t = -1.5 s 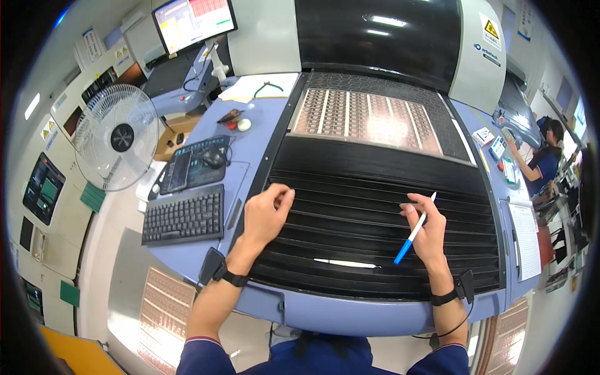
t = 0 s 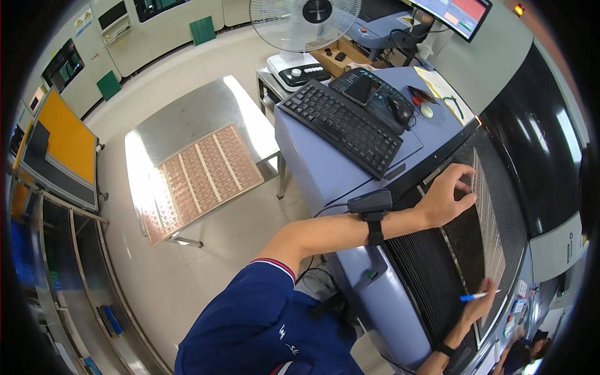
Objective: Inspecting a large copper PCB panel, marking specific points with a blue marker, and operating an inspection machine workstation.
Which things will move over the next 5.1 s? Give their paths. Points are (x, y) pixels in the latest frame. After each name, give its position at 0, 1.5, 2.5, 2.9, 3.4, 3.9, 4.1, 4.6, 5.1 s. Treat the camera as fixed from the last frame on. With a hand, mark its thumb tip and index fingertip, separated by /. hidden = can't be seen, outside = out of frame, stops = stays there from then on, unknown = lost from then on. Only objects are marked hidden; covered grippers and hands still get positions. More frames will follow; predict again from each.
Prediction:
white marker with blue cap: (478, 295) (431, 352) (434, 370) (440, 366) (437, 366) outside outside outside outside
large copper PCB panel: (488, 225) (396, 235) (367, 185) (182, 146) (197, 178) hidden hidden hidden hidden
left hand: (474, 202)/(471, 175) (335, 208)/(323, 159) (219, 191)/(251, 166) (174, 197)/(179, 194) (195, 204)/(199, 208) (214, 201)/(215, 195) (256, 190)/(256, 186) (292, 162)/(290, 162) (351, 164)/(343, 166)
right hand: (480, 287)/(489, 281) (425, 331)/(424, 331) (433, 353)/(431, 353) (440, 349)/(436, 348) (436, 349)/(433, 348) outside outside outside outside

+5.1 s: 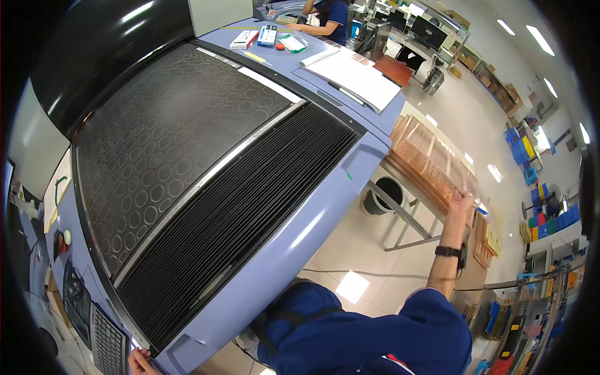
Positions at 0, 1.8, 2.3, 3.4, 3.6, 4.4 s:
white marker with blue cap: (477, 208) (190, 241) (190, 234) (192, 234) (194, 234) (196, 240)
large copper PCB panel: (436, 164) (141, 184) (144, 182) stops
left hand: (133, 354)/(139, 354) (138, 358)/(137, 352) (135, 358)/(134, 351) (136, 281)/(117, 270) (136, 281)/(120, 272) (125, 365)/(117, 366)
right hand: (466, 192)/(462, 189) (169, 236)/(160, 215) (177, 242)/(171, 215) (183, 244)/(169, 217) (185, 244)/(170, 216) (188, 250)/(172, 223)

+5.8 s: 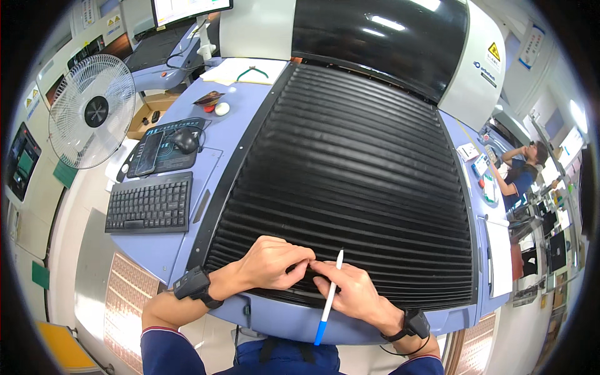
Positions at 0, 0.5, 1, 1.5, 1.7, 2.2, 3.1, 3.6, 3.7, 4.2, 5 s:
white marker with blue cap: (330, 297) (334, 296) (337, 296) (333, 296) (333, 296) (330, 295) (329, 296) (331, 296) (331, 297) (335, 296) (314, 296)
left hand: (306, 261)/(310, 257) (311, 265)/(313, 260) (313, 265)/(317, 259) (308, 265)/(312, 261) (307, 267)/(311, 262) (305, 266)/(309, 262) (305, 266)/(310, 260) (307, 265)/(312, 259) (307, 265)/(313, 258) (308, 264)/(313, 259) (294, 261)/(296, 259)

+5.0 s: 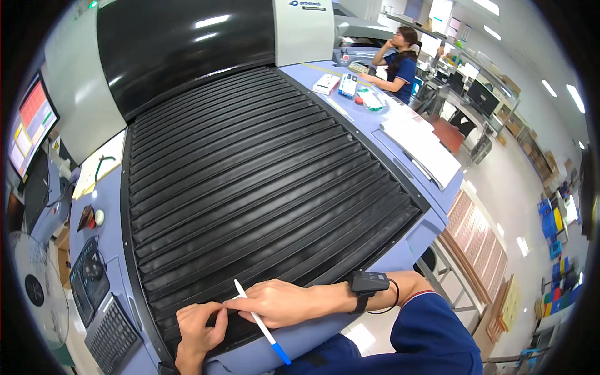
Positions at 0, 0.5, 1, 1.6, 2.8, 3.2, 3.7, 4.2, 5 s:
white marker with blue cap: (262, 324) (265, 320) (268, 318) (266, 275) hidden (317, 204) (290, 234) (281, 247) (269, 260)
large copper PCB panel: hidden hidden hidden (182, 140) (252, 83) (204, 209) (210, 201) (211, 199) (219, 194)
left hand: (223, 308)/(221, 308) (229, 309)/(226, 304) (234, 306)/(232, 302) (175, 288)/(170, 288) (204, 266)/(170, 241) (197, 266)/(176, 254) (185, 278)/(162, 264) (178, 281)/(158, 270) (120, 357)/(116, 353)
right hand: (246, 316)/(226, 301) (251, 315)/(230, 303) (252, 311)/(237, 300) (248, 262)/(238, 248) (316, 91)/(313, 81) (269, 213)/(261, 204) (272, 231)/(265, 208) (265, 249)/(262, 220) (255, 262)/(247, 233)

